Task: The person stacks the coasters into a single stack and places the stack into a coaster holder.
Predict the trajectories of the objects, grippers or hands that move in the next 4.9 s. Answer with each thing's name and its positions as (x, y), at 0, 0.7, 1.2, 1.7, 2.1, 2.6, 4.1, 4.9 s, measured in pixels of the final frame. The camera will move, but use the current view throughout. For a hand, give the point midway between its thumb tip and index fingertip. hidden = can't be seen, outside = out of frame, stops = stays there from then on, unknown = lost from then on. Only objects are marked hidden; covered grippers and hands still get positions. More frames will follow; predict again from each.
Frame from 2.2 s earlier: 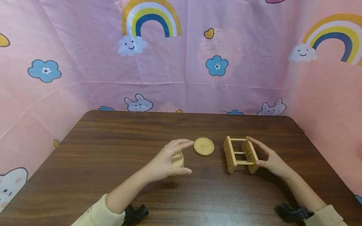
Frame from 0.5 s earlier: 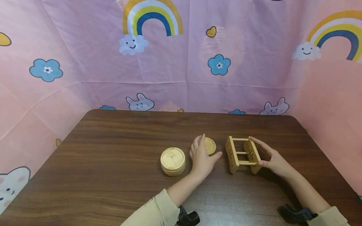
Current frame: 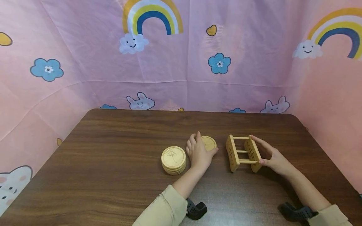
round wooden coaster: (207, 144) (208, 144) (210, 144) (213, 143) (215, 142) (215, 142) (197, 151) (184, 151)
left hand: (202, 139) (204, 142) (206, 141) (210, 140) (212, 139) (214, 140) (198, 151) (184, 152)

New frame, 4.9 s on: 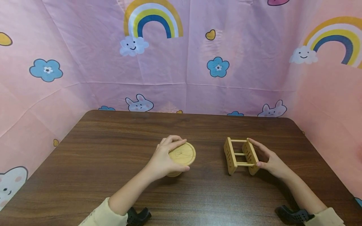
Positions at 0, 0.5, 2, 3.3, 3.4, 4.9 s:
round wooden coaster: (182, 153) (175, 154) (171, 157) stops
left hand: (183, 154) (175, 154) (171, 158) (169, 157) (169, 156) (160, 159)
right hand: (244, 150) (244, 150) (244, 150) (246, 148) (246, 148) (206, 164)

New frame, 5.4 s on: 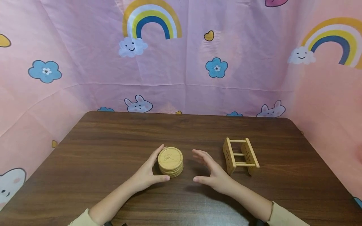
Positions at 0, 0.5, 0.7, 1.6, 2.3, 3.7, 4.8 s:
right hand: (187, 163) (177, 163) (176, 163) (173, 166) (171, 166) (169, 164) (170, 160)

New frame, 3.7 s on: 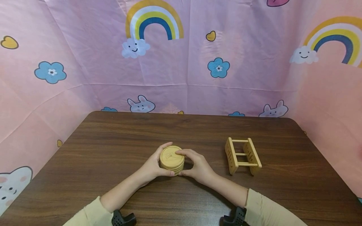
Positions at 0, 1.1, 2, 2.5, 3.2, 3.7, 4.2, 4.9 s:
stack of round wooden coasters: (172, 160) (172, 158) (173, 155) (177, 153) (184, 150) (187, 149) (189, 148) (193, 150)
left hand: (168, 157) (168, 154) (166, 151) (169, 145) (175, 143) (177, 143) (180, 142) (184, 148)
right hand: (172, 163) (173, 160) (174, 152) (177, 149) (181, 146) (183, 146) (182, 147) (186, 151)

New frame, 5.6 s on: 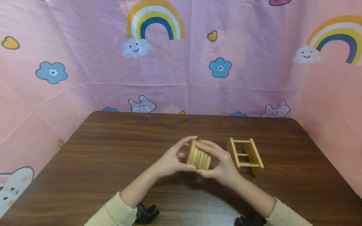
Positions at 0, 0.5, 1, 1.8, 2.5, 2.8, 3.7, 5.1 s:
stack of round wooden coasters: (199, 156) (200, 157) (202, 155) (213, 153) (222, 149) (227, 146) (243, 147) (252, 146)
left hand: (191, 152) (193, 154) (197, 153) (209, 151) (218, 147) (223, 145) (238, 143) (249, 142)
right hand: (191, 158) (191, 159) (193, 158) (205, 156) (214, 153) (218, 151) (233, 150) (245, 149)

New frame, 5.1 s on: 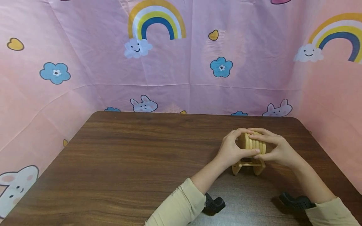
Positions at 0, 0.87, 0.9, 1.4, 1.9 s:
stack of round wooden coasters: (253, 145) (251, 149) (251, 149) (249, 151) (249, 152)
left hand: (250, 141) (249, 145) (249, 145) (246, 148) (246, 148)

